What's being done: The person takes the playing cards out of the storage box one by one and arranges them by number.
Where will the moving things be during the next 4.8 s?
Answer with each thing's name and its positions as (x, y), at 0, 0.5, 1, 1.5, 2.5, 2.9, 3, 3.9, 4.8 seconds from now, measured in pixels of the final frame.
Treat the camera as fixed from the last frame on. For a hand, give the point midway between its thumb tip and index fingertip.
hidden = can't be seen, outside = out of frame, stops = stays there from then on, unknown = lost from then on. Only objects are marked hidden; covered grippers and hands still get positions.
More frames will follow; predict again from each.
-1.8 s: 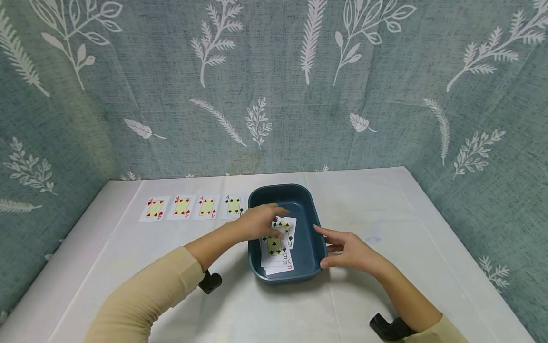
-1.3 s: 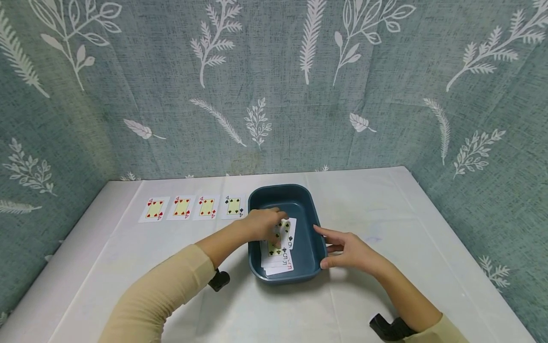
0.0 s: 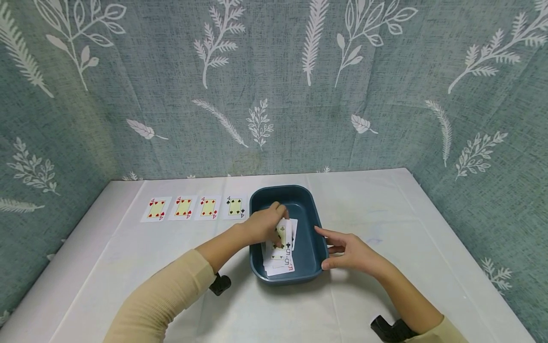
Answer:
five of clubs card: (280, 235) (283, 233) (285, 226) (282, 219) (249, 211) (229, 210) (227, 212) (227, 232) (230, 236)
left hand: (279, 231) (282, 223) (283, 217) (276, 207) (242, 197) (222, 197) (219, 199) (220, 221) (224, 225)

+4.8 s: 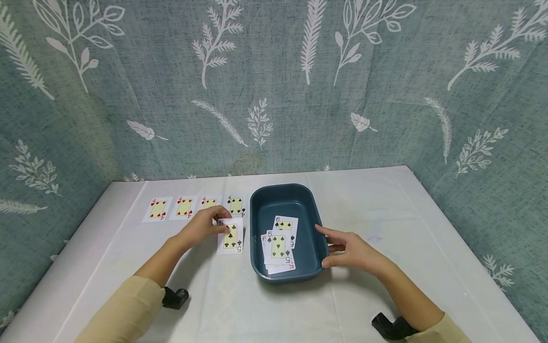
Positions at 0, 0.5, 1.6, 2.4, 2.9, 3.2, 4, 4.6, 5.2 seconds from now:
five of spades card: (278, 247) (278, 247) (278, 247) (278, 247) (278, 247) (278, 247) (277, 246) (280, 244) (284, 226)
left hand: (224, 225) (226, 227) (230, 216) (257, 218) (273, 222) (279, 227) (271, 240) (272, 235) (277, 216)

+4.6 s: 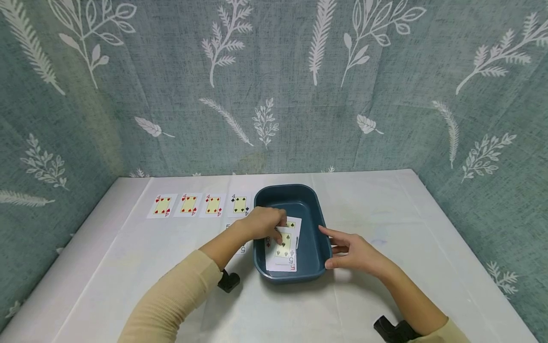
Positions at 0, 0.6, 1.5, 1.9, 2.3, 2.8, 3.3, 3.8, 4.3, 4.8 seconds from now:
five of spades card: (283, 244) (288, 225) (276, 217) (262, 215) (246, 220) (220, 232) (201, 237) stops
left hand: (276, 234) (281, 216) (268, 203) (254, 201) (238, 206) (213, 217) (195, 223) (195, 222) (196, 224) (199, 225)

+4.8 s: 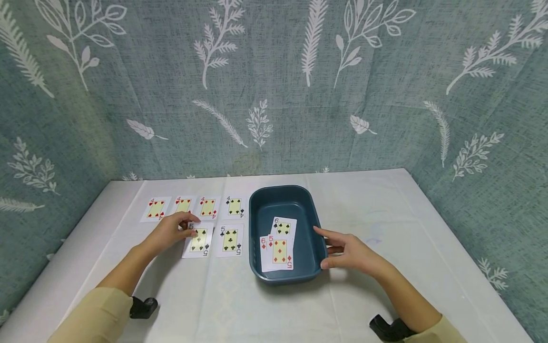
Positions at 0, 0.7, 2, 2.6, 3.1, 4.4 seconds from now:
left hand: (193, 227) (195, 231) (215, 219) (243, 215) (267, 222) (274, 241)

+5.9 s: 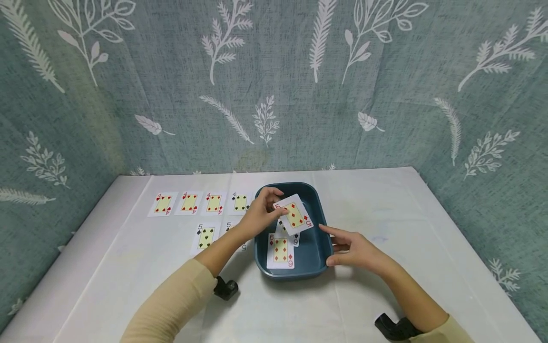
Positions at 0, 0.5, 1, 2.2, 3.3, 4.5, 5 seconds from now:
five of diamonds card: (294, 214) (285, 203) (259, 212) (199, 208) (174, 236) (177, 240) (177, 239)
left hand: (278, 202) (267, 190) (246, 198) (188, 195) (169, 220) (170, 230) (169, 231)

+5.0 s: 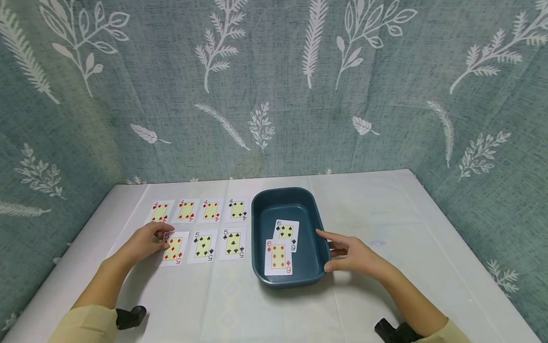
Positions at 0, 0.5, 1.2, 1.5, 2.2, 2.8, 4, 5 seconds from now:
six of diamonds card: (278, 257) (278, 257) (278, 257) (278, 257) (278, 257) (278, 257) (277, 257) (283, 244)
left hand: (166, 239) (170, 235) (193, 226) (205, 224) (241, 219) (268, 226) (278, 246) (282, 233)

